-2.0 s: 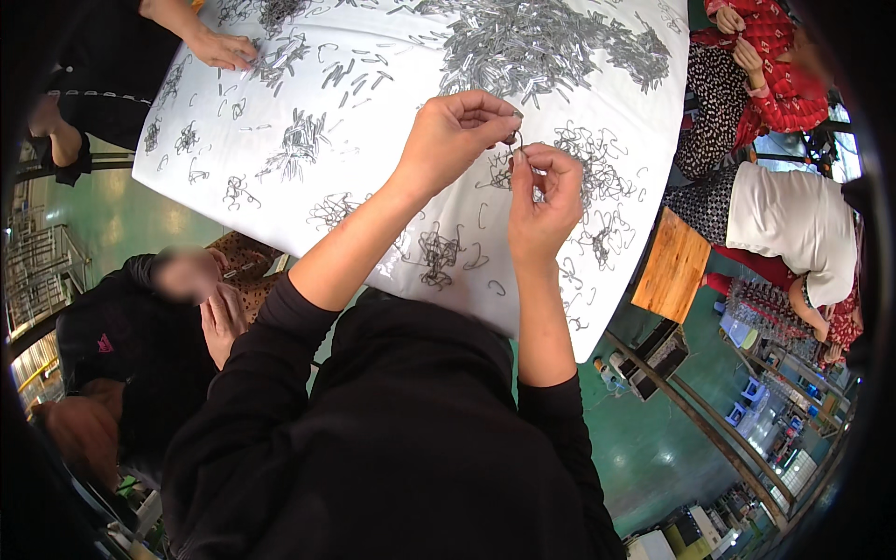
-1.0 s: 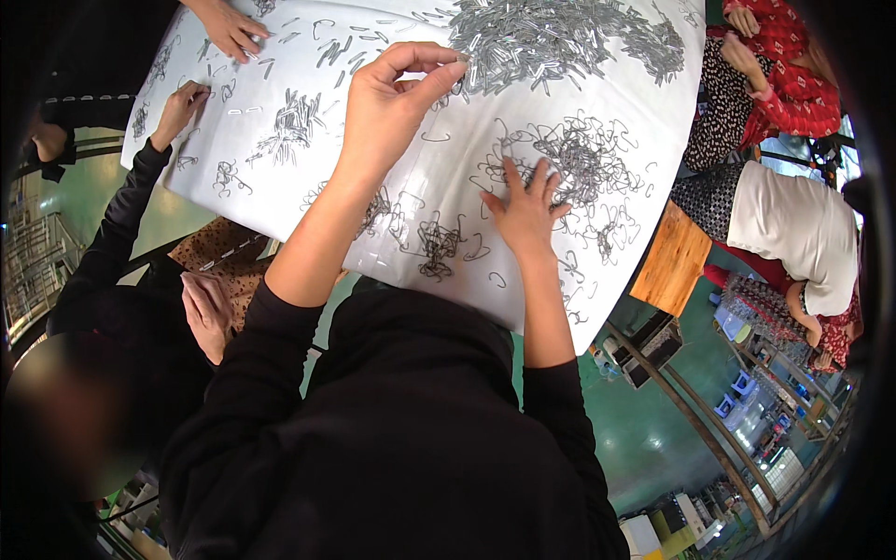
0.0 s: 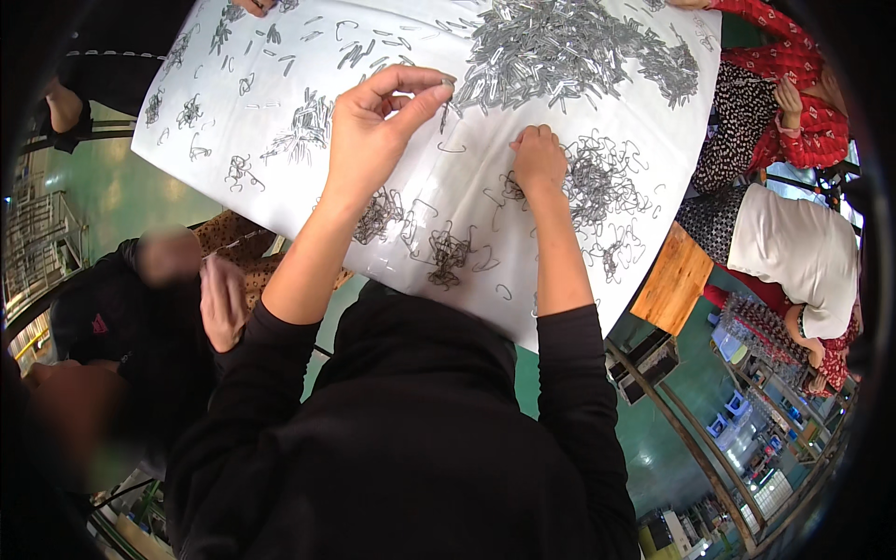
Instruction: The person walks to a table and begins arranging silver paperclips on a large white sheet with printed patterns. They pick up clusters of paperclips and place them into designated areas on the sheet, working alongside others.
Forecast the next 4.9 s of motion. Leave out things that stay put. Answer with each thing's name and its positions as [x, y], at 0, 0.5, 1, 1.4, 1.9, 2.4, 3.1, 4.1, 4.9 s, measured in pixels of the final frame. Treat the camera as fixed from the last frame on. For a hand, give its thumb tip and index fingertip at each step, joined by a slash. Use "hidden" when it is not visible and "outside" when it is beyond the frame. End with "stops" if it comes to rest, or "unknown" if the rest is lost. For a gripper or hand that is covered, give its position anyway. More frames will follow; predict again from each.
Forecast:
chain of linked metal clips and hooks: [495, 131] [500, 147] [525, 134] [568, 158] [568, 168] [574, 153] [583, 143] [491, 77] [541, 126]
right hand: [515, 140]/[524, 140] [529, 126]/[533, 123] [549, 125]/[559, 121] [595, 149]/[613, 145] [585, 158]/[601, 155] [585, 156]/[601, 156] [583, 153]/[597, 155] [568, 147]/[570, 146] [585, 152]/[594, 146]

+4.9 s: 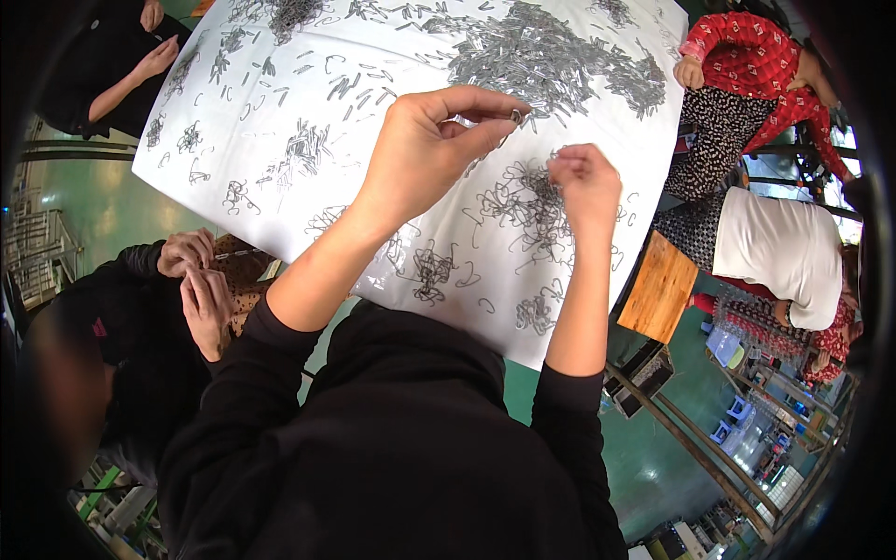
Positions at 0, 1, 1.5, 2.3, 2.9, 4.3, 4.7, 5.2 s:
chain of linked metal clips and hooks: [500, 140] [560, 162] [586, 192] [552, 152] [522, 138] [462, 147] [474, 125] [500, 107]
left hand: [504, 130]/[517, 111] [527, 153]/[534, 107] [446, 132]/[445, 123] [584, 113]/[581, 100] [570, 89]/[571, 69] [471, 71]/[470, 51] [484, 67]/[485, 42] [519, 77]/[520, 59]
right hand: [552, 165]/[560, 159] [592, 161]/[614, 177] [629, 203]/[657, 222] [571, 149]/[598, 163] [496, 204]/[502, 203] [528, 197]/[520, 189] [492, 194]/[497, 191] [579, 99]/[587, 90]

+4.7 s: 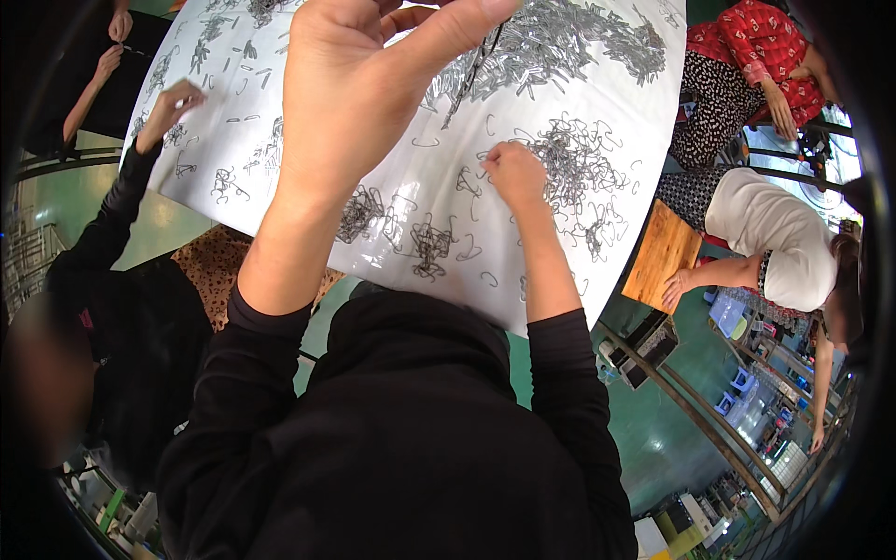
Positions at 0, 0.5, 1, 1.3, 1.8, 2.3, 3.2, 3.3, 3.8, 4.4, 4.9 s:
chain of linked metal clips and hooks: [470, 77] [498, 60] [546, 78] [766, 259] [634, 476] [523, 447] [498, 389] [495, 383] [472, 353] stops
left hand: [479, 15]/outside [517, 28]/[517, 10] [490, 30]/outside [418, 91]/[423, 84] [425, 94]/[427, 87] [507, 281]/[515, 262] [487, 393]/[497, 389] [483, 386]/[493, 382] [464, 358]/[470, 354] stops
right hand: [489, 162]/[494, 160] [584, 49]/[591, 41] [670, 54]/[692, 53] [826, 330]/[850, 298] outside/[721, 543] [526, 465]/[548, 476] [496, 386]/[506, 393] [510, 365]/[519, 366] [536, 194]/[539, 192] [512, 175]/[515, 172] [529, 175]/[526, 177]

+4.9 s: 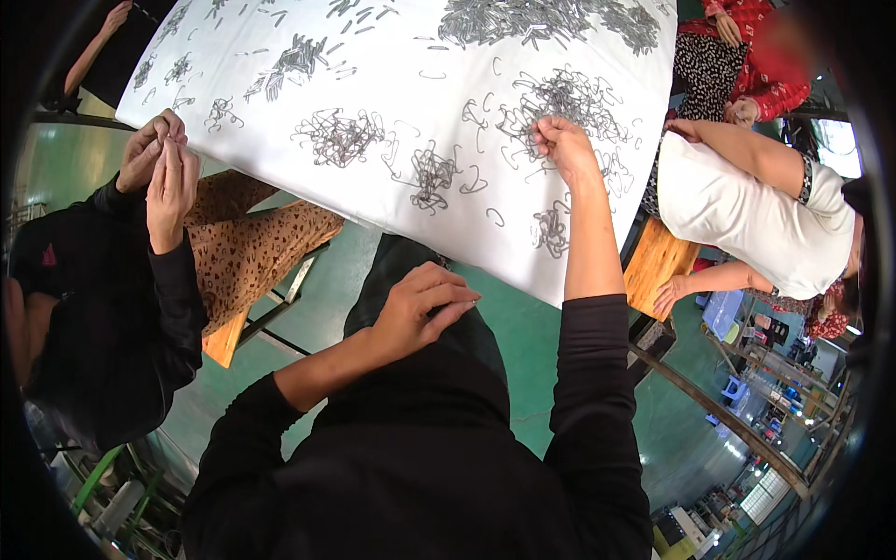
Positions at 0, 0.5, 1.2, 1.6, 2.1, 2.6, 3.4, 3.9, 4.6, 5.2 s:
chain of linked metal clips and hooks: [475, 297] [490, 302] [493, 288] [491, 289] [486, 288] [493, 296] [479, 286] [470, 287] [473, 293] [475, 294]
left hand: [466, 306]/[474, 297] [475, 310]/[486, 298] [459, 208]/[467, 188] [432, 57]/[438, 50] [485, 230]/[492, 220] [485, 297]/[494, 288] [472, 294]/[477, 283] [462, 292]/[468, 282] [463, 300]/[469, 290] [464, 300]/[471, 292]
right hand: [535, 120]/[532, 123] [507, 311]/[522, 298] [517, 317]/[538, 325] [498, 322]/[518, 329] [491, 307]/[506, 312] [491, 306]/[504, 308] [522, 121]/[523, 122] [506, 115]/[512, 116] [552, 137]/[553, 135] [554, 140]/[547, 128]

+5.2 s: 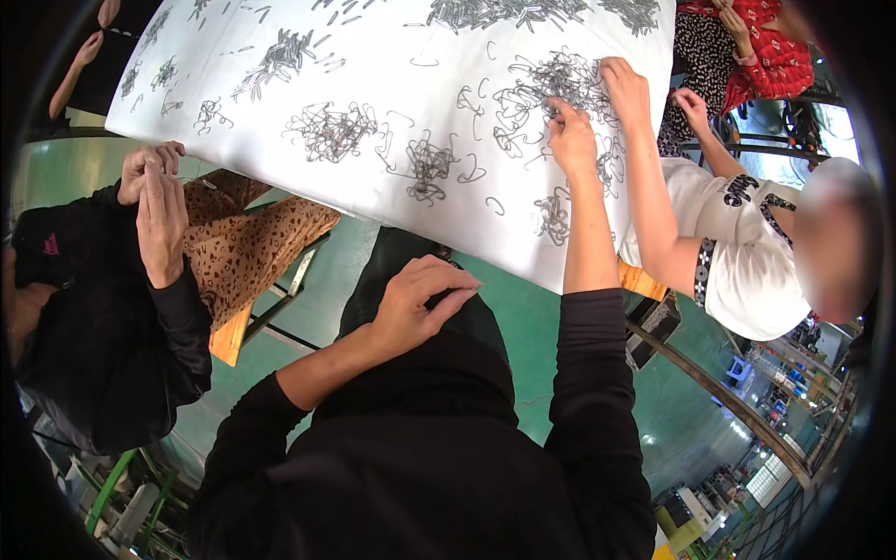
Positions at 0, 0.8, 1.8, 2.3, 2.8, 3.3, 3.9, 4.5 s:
chain of linked metal clips and hooks: [476, 286] [482, 287] [482, 282] [484, 286] [491, 297] [491, 290] stops
left hand: [465, 292]/[472, 284] [473, 295]/[479, 284] [474, 288]/[481, 280] [474, 291]/[482, 282] [475, 298]/[484, 273] [432, 121]/[435, 106] [419, 38]/[421, 32] [487, 279]/[492, 267]
right hand: [552, 123]/[545, 111] [553, 128]/[543, 108] [520, 123]/[525, 122] [539, 157]/[545, 149] [510, 299]/[530, 293] [515, 314]/[540, 326] [499, 312]/[515, 325] [492, 302]/[509, 313]

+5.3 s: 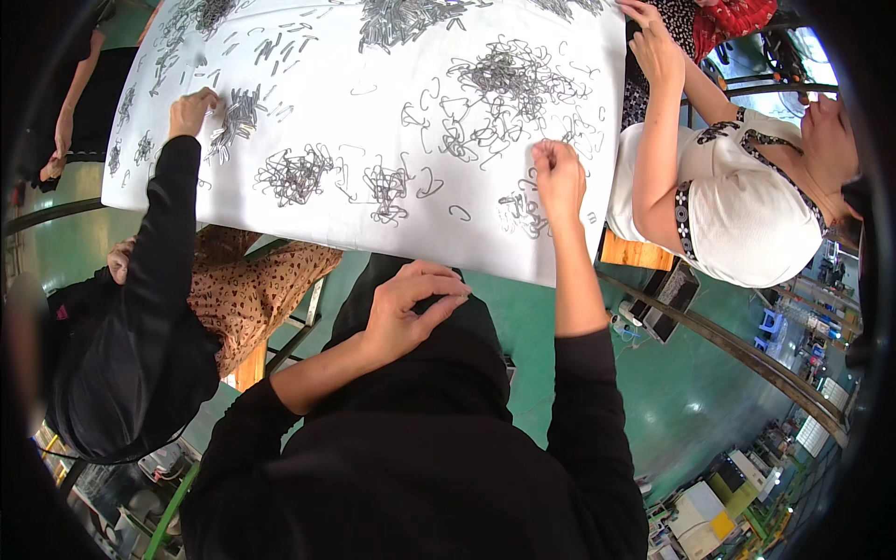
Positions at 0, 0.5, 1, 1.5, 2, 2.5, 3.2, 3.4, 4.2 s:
left hand: [457, 299]/[463, 288] [451, 297]/[455, 286] [446, 301]/[453, 294] [450, 307]/[455, 299] [450, 306]/[444, 279] [399, 177]/[396, 160] [350, 63]/[352, 55] [398, 139]/[400, 130] [448, 297]/[454, 285]
right hand: [536, 152]/[538, 153] [547, 121]/[549, 108] [541, 150]/[540, 136] [543, 151]/[541, 153] [481, 307]/[478, 306] [483, 310]/[487, 309] [463, 307]/[470, 302] [455, 304]/[461, 299] [457, 305]/[462, 299]

